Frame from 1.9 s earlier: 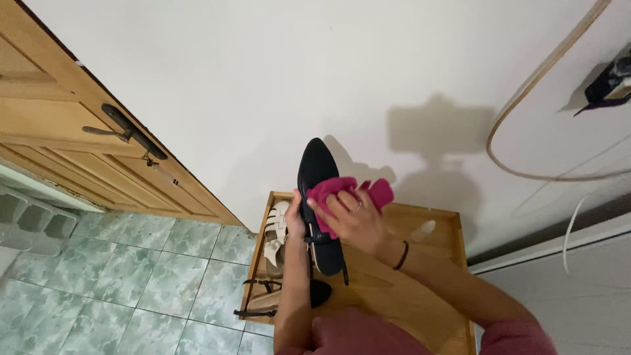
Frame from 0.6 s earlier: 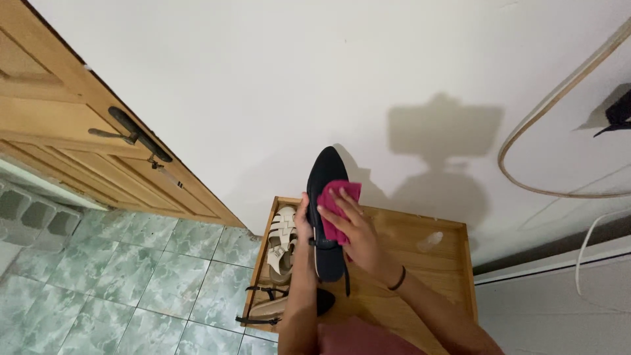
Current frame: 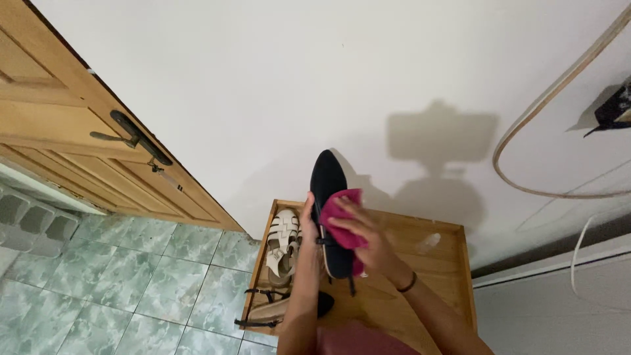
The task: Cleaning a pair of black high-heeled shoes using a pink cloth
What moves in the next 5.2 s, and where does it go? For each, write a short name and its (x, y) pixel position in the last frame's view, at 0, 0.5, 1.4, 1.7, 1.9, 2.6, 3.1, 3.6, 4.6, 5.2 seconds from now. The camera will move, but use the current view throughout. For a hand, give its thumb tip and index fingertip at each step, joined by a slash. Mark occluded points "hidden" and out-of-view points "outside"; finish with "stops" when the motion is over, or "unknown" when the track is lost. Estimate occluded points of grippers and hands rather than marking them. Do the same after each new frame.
black pointed slingback shoe: (330, 211) (316, 211) (308, 212) (291, 206) (287, 209) (299, 208) (301, 209) (328, 186) (328, 184) (318, 188)
pink cloth: (344, 219) (354, 254) (333, 249) (327, 241) (328, 241) (350, 250) (347, 245) (359, 263) (347, 204) (335, 222)
left hand: (308, 192)/(321, 190) (290, 188)/(316, 186) (280, 196)/(310, 185) (263, 196)/(290, 177) (258, 199)/(285, 182) (270, 194)/(297, 194) (280, 187)/(297, 195) (295, 188)/(301, 175) (309, 189)/(338, 183) (293, 187)/(312, 182)
right hand: (339, 239)/(330, 223) (346, 247)/(335, 232) (333, 277)/(323, 252) (330, 277)/(315, 244) (326, 266)/(316, 242) (350, 245)/(344, 220) (335, 242)/(337, 216) (355, 220)/(352, 212) (345, 216)/(344, 193) (332, 238)/(321, 214)

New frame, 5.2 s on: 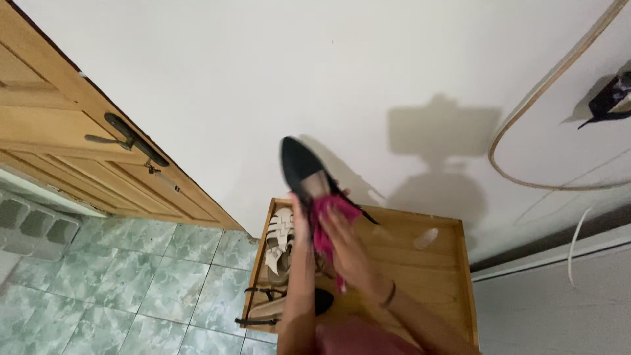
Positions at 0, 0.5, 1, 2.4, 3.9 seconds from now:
black pointed slingback shoe: (314, 188) (293, 193) (311, 186) (343, 179) (350, 206)
pink cloth: (331, 222) (314, 221) (328, 219) (336, 191) (371, 182)
left hand: (289, 188)/(308, 182) (271, 167)/(294, 171) (291, 183)/(318, 179) (364, 220)/(348, 182) (358, 225)/(361, 193)
right hand: (328, 238)/(317, 214) (322, 251)/(303, 224) (331, 240)/(314, 209) (331, 218)/(324, 199) (365, 155)/(357, 143)

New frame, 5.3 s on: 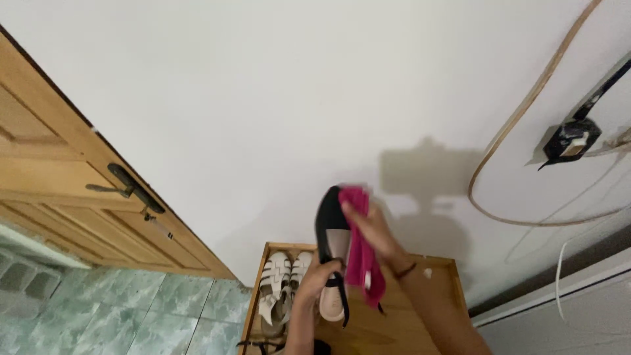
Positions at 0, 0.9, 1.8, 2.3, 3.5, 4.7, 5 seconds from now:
black pointed slingback shoe: (334, 251) (330, 245) (334, 252) (342, 261) (340, 257) (344, 262) (336, 272)
pink cloth: (361, 242) (356, 260) (362, 258) (373, 230) (354, 284) (376, 242) (370, 248)
left hand: (340, 267)/(340, 260) (332, 239)/(331, 226) (342, 249)/(345, 237) (347, 258)/(352, 245) (345, 253)/(345, 247) (352, 260)/(359, 252) (346, 266)/(353, 250)
right hand: (344, 207)/(342, 208) (352, 215)/(344, 226) (360, 223)/(351, 219) (371, 206)/(370, 204) (368, 251)/(364, 240) (374, 217)/(377, 203) (362, 231)/(371, 220)

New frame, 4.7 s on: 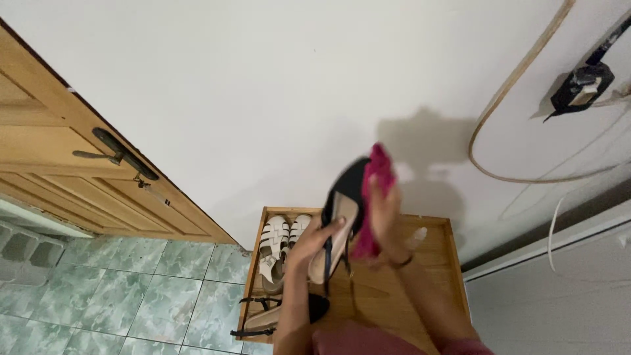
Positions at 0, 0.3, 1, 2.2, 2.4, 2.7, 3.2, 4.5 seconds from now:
black pointed slingback shoe: (341, 218) (334, 228) (318, 196) (297, 199) (295, 196) (294, 196) (305, 191) (364, 266)
pink cloth: (374, 197) (368, 204) (392, 183) (327, 229) (346, 229) (321, 227) (324, 207) (372, 315)
left hand: (350, 216)/(357, 208) (344, 222)/(351, 207) (311, 218)/(318, 205) (282, 197)/(292, 184) (273, 201)/(295, 192) (283, 199)/(303, 194) (295, 193)/(316, 187) (326, 261)/(327, 259)
right hand: (371, 172)/(375, 159) (359, 187)/(369, 177) (404, 174)/(406, 166) (326, 241)/(326, 224) (343, 218)/(336, 204) (328, 253)/(317, 232) (318, 227)/(304, 207) (368, 282)/(370, 280)

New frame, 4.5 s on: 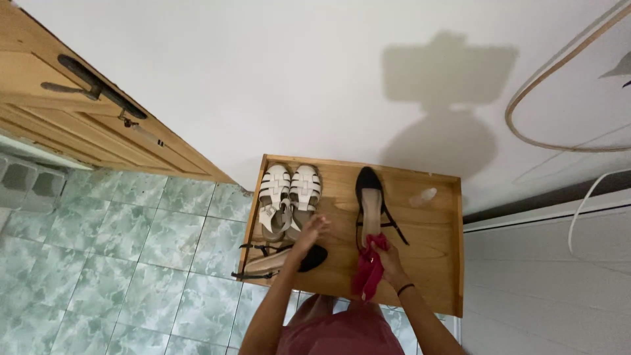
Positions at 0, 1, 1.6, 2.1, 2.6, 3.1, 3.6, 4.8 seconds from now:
black pointed slingback shoe: (284, 260) (281, 263) (287, 221) (305, 205) (310, 168) (295, 176) (298, 173) (291, 175)
pink cloth: (369, 266) (375, 262) (335, 214) (352, 161) (337, 141) (334, 204) (326, 178) (322, 139)
left hand: (327, 214)/(328, 212) (296, 248)/(305, 240) (288, 192)/(284, 168) (312, 172)/(307, 140) (294, 144)/(305, 139) (279, 153)/(294, 145) (282, 147)/(299, 136) (280, 149)/(282, 138)
right hand: (368, 236)/(369, 234) (367, 249)/(367, 239) (329, 202)/(338, 185) (333, 147)/(343, 131) (332, 156)/(329, 142) (332, 201)/(320, 190) (321, 195)/(316, 172) (313, 141)/(305, 124)

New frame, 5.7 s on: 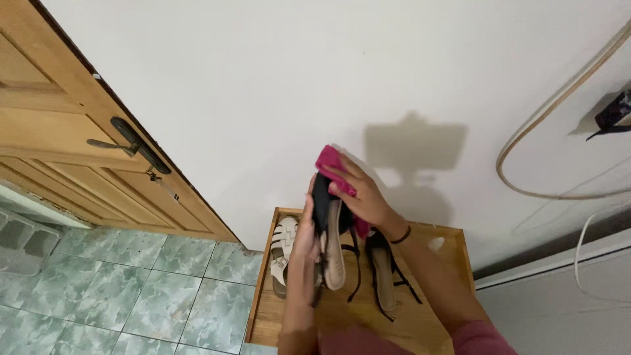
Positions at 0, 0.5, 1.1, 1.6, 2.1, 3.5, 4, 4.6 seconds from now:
black pointed slingback shoe: (330, 225) (320, 234) (322, 236) (313, 221) (299, 221) (293, 219) (320, 215) (286, 208)
pink cloth: (336, 173) (325, 194) (320, 222) (324, 232) (311, 226) (340, 232) (327, 239) (305, 236)
left hand: (306, 192)/(316, 179) (301, 194)/(320, 196) (297, 195)/(325, 201) (294, 196)/(305, 195) (274, 200)/(300, 200) (263, 209)/(288, 188) (286, 201)/(312, 189) (252, 196)/(286, 181)
right hand: (327, 185)/(320, 169) (316, 207)/(313, 195) (314, 239)/(305, 228) (322, 250)/(310, 229) (298, 258)/(299, 238) (322, 228)/(345, 203) (329, 254)/(314, 221) (314, 247)/(295, 224)

